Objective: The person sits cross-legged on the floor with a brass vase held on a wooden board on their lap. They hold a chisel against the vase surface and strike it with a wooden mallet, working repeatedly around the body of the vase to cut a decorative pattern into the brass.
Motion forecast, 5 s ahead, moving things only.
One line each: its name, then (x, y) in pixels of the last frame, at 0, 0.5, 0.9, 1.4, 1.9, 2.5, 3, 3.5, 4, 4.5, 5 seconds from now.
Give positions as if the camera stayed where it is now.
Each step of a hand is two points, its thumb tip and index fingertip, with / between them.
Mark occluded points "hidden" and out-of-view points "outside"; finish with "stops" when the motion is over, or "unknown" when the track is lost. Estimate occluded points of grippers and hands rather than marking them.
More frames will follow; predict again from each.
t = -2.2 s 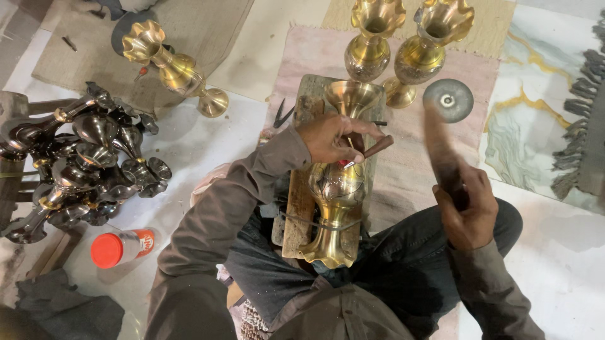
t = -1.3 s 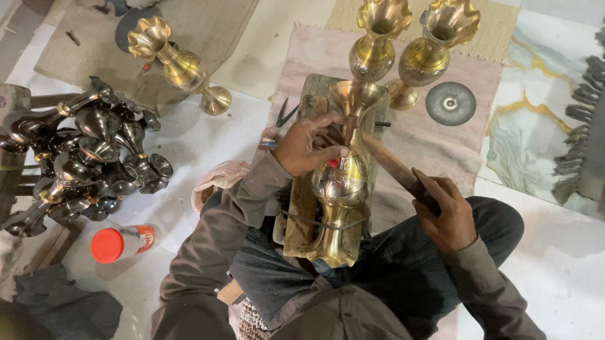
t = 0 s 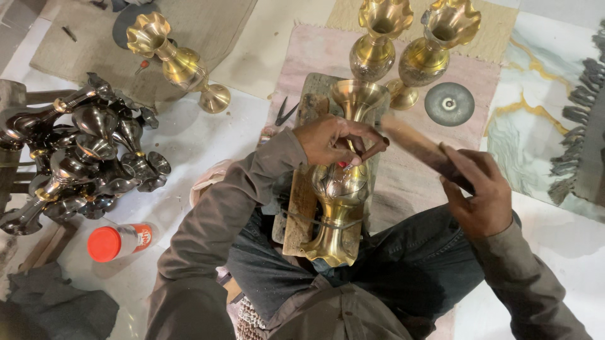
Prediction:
wooden mallet stick: (430, 154) (415, 114) (388, 105) (391, 99) (400, 125) (390, 92) (432, 92) (431, 157) (440, 189) (408, 186) (430, 162)
small brown chisel: (370, 152) (352, 139) (339, 138) (327, 144) (328, 145) (334, 141) (358, 140) (371, 152) (376, 168) (370, 144) (369, 143)
left hand: (357, 166)/(382, 143) (349, 157)/(351, 127) (342, 156)/(329, 124) (333, 157)/(319, 131) (338, 158)/(314, 131) (339, 157)/(323, 130) (353, 156)/(355, 121) (363, 166)/(385, 135) (360, 177)/(389, 159) (361, 160)/(378, 123) (361, 162)/(375, 123)
right hand: (443, 180)/(449, 145) (444, 143)/(430, 104) (434, 112)/(397, 87) (430, 102)/(384, 80) (438, 127)/(399, 110) (435, 106)/(393, 81) (454, 132)/(443, 89) (454, 183)/(460, 151) (448, 212)/(459, 187) (427, 216)/(422, 181) (445, 192)/(444, 156)

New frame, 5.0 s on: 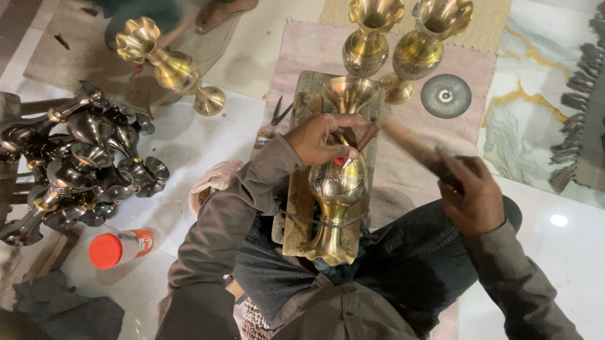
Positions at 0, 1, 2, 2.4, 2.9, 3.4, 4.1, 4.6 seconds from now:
wooden mallet stick: (425, 156) (405, 164) (432, 97) (388, 104) (368, 86) (364, 83) (425, 108) (419, 130)
small brown chisel: (364, 140) (352, 138) (349, 139) (336, 135) (321, 140) (318, 143) (344, 140) (352, 145)
left hand: (357, 158)/(369, 119) (347, 156)/(357, 118) (345, 156)/(352, 120) (340, 153)/(334, 120) (329, 154)/(309, 125) (325, 158)/(309, 131) (340, 157)/(342, 123) (346, 163)/(356, 130)
right hand: (442, 185)/(440, 149) (432, 189)/(423, 153) (444, 142)/(443, 101) (425, 118)/(395, 86) (418, 94)/(376, 72) (414, 94)/(367, 73) (455, 137)/(437, 96) (455, 154)/(440, 115)

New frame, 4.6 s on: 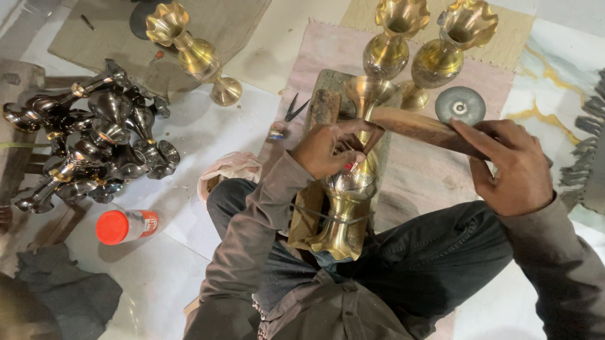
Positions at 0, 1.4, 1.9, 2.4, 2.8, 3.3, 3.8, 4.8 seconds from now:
wooden mallet stick: (438, 134) (418, 152) (423, 142) (423, 94) (400, 88) (385, 85) (382, 96) (398, 101)
small brown chisel: (370, 144) (352, 133) (354, 135) (352, 135) (344, 134) (334, 138) (327, 145) (323, 154)
left hand: (362, 160)/(375, 130) (350, 149)/(351, 113) (353, 152)/(358, 115) (353, 151)/(355, 119) (349, 152)/(338, 117) (339, 156)/(326, 130) (337, 158)/(317, 136) (334, 162)/(312, 146)
right hand: (471, 161)/(460, 120) (450, 172)/(428, 140) (454, 163)/(431, 129) (451, 128)/(432, 91) (442, 113)/(412, 83) (426, 99)/(385, 70) (417, 94)/(367, 78) (415, 106)/(380, 87)

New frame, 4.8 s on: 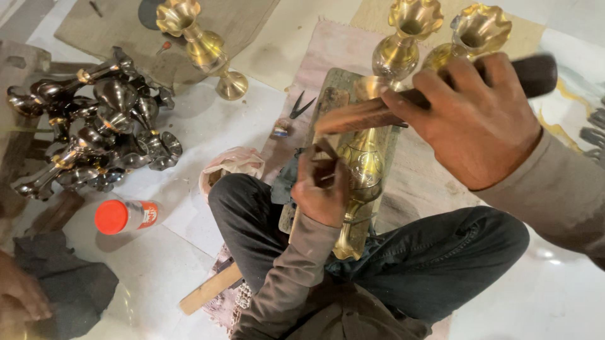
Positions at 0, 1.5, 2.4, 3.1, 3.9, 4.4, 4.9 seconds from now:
wooden mallet stick: (411, 102) (426, 159) (428, 181) (472, 159) (415, 192) (416, 197) (448, 192)
small brown chisel: (330, 152) (347, 124) (401, 144) (403, 147) (404, 149) (406, 158) (407, 160)
left hand: (341, 161)/(320, 144) (355, 137)/(342, 111) (387, 155)/(415, 131) (387, 156)/(416, 137) (391, 163)/(419, 141) (388, 165)/(422, 150) (386, 166)/(419, 153)
right hand: (428, 109)/(394, 87) (431, 187)/(441, 155) (434, 207)/(441, 175) (459, 192)/(479, 161) (421, 219)/(427, 188) (426, 227)/(433, 196) (436, 226)/(458, 195)

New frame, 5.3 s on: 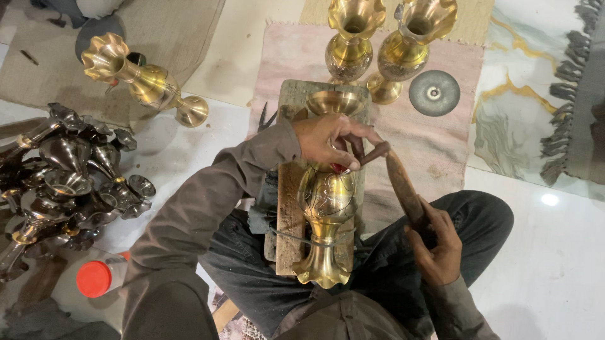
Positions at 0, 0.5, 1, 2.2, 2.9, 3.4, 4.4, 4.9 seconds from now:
wooden mallet stick: (407, 196) (396, 153) (385, 99) (400, 109) (404, 120) (424, 139) (440, 193) (410, 203)
small brown chisel: (371, 156) (316, 150) (320, 154) (326, 146) (343, 143) (355, 146) (370, 173) (372, 168)
left hand: (356, 170)/(382, 143) (327, 163)/(307, 138) (329, 167)/(310, 140) (333, 165)/(315, 134) (341, 161)/(335, 127) (349, 167)/(358, 135) (352, 183)/(380, 166) (355, 180)/(380, 158)
right hand: (408, 232)/(420, 200) (431, 176)/(414, 145) (436, 112)/(400, 83) (441, 119)/(403, 97) (452, 137)/(416, 105) (444, 172)/(435, 128) (433, 218)/(446, 186) (413, 235)/(424, 202)

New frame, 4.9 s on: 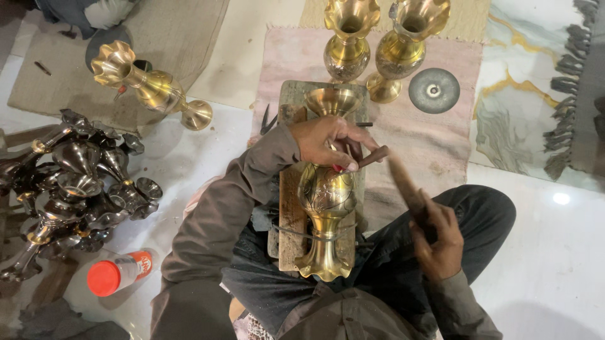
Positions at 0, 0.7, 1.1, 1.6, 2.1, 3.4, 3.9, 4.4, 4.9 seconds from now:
wooden mallet stick: (409, 194) (392, 203) (451, 206) (435, 214) (387, 209) (446, 161) (417, 158) (409, 129) (400, 113)
small brown chisel: (370, 159) (371, 171) (372, 177) (372, 179) (369, 159) (364, 153) (363, 150) (355, 141) (343, 136)
left hand: (353, 171)/(377, 149) (352, 179)/(381, 163) (353, 183)/(377, 176) (350, 185)/(376, 181) (351, 170)/(375, 158) (348, 166)/(366, 146) (348, 165)/(364, 146) (345, 159)/(353, 133) (339, 155)/(341, 129)
right hand: (413, 225)/(423, 192) (407, 234)/(404, 200) (429, 228)/(461, 201) (431, 235)/(438, 207) (395, 240)/(398, 206) (439, 196)/(459, 157) (435, 189)/(430, 152) (434, 158)/(422, 121) (423, 139)/(405, 101)

